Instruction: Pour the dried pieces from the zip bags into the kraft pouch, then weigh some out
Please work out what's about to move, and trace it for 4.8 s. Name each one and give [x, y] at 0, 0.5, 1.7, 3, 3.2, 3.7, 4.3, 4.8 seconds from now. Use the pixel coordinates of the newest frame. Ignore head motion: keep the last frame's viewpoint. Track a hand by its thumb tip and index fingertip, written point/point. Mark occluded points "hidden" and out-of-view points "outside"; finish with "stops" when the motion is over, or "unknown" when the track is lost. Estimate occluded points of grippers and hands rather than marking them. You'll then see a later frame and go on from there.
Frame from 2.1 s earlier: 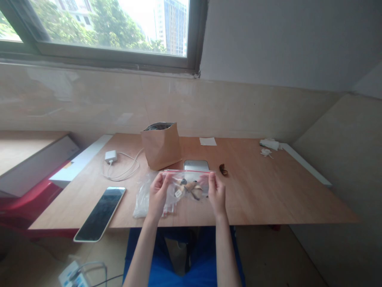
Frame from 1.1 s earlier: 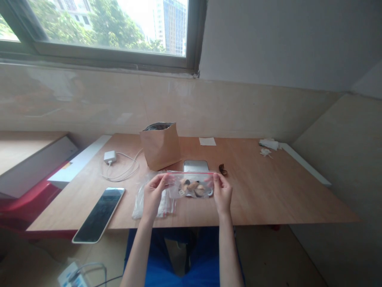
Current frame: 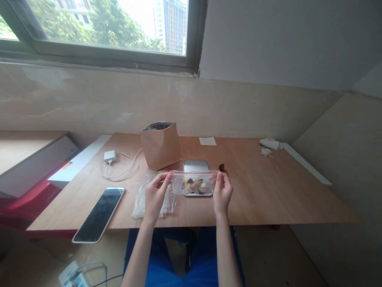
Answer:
right hand: [220, 173]/[212, 177] [225, 174]/[217, 179] [211, 174]/[210, 177] [208, 177]/[208, 178] [205, 179]/[204, 179] [200, 180]/[199, 181] [202, 179]/[202, 182] [203, 177]/[203, 182]

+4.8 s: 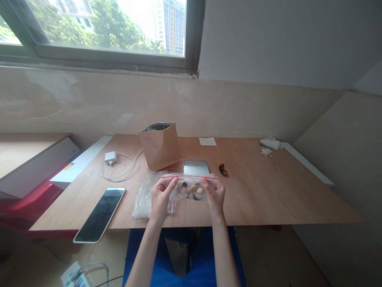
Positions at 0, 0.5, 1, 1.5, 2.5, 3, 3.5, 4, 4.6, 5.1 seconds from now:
left hand: [177, 178]/[177, 179] [183, 181]/[182, 179] [182, 182]/[181, 179] [185, 181]/[184, 177] [186, 183]/[186, 183] [188, 186]/[189, 187] [188, 184]/[189, 186] [187, 183]/[188, 185] [179, 179]/[186, 184] [156, 176]/[175, 188]
right hand: [202, 178]/[203, 183] [198, 179]/[197, 181] [198, 179]/[198, 182] [199, 180]/[199, 182] [196, 182]/[195, 186] [193, 184]/[192, 188] [191, 183]/[191, 187] [191, 182]/[191, 186] [194, 180]/[192, 189] [209, 174]/[191, 186]

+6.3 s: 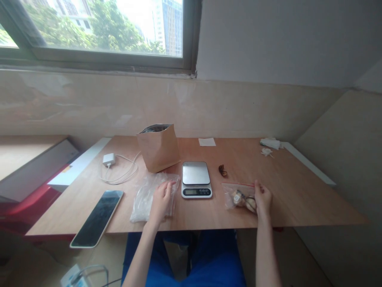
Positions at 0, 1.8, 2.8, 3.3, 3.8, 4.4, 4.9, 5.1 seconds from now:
clear zip bag of dried pieces: [241, 197] [242, 179] stops
kraft paper pouch: [159, 148] [159, 145] [168, 164] [168, 166] [168, 167] [168, 167] [166, 158] [165, 157]
dark curled dried piece: [223, 171] [210, 164] [194, 172] stops
thin brown dried piece: hidden hidden hidden hidden hidden [172, 178] [194, 174] [192, 176]
left hand: [171, 183]/[177, 183] [160, 163]/[151, 155] [160, 168]/[156, 162] [156, 168]/[155, 163] [155, 168]/[155, 164] [157, 169]/[155, 164] stops
right hand: [256, 177]/[252, 184] [211, 166]/[209, 164] [177, 166]/[173, 164] [164, 170]/[163, 160] unknown

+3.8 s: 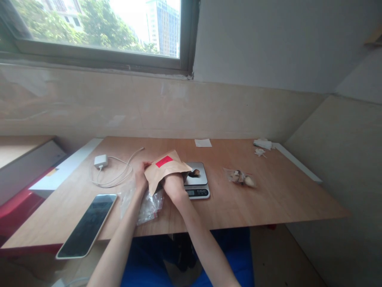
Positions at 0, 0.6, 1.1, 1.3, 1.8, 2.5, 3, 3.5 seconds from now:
kraft paper pouch: [165, 168] [166, 168] [163, 159] [162, 158] [162, 159] [166, 167] [168, 173] [168, 173]
thin brown dried piece: hidden [170, 179] [192, 174] [190, 177] [186, 178] hidden hidden hidden

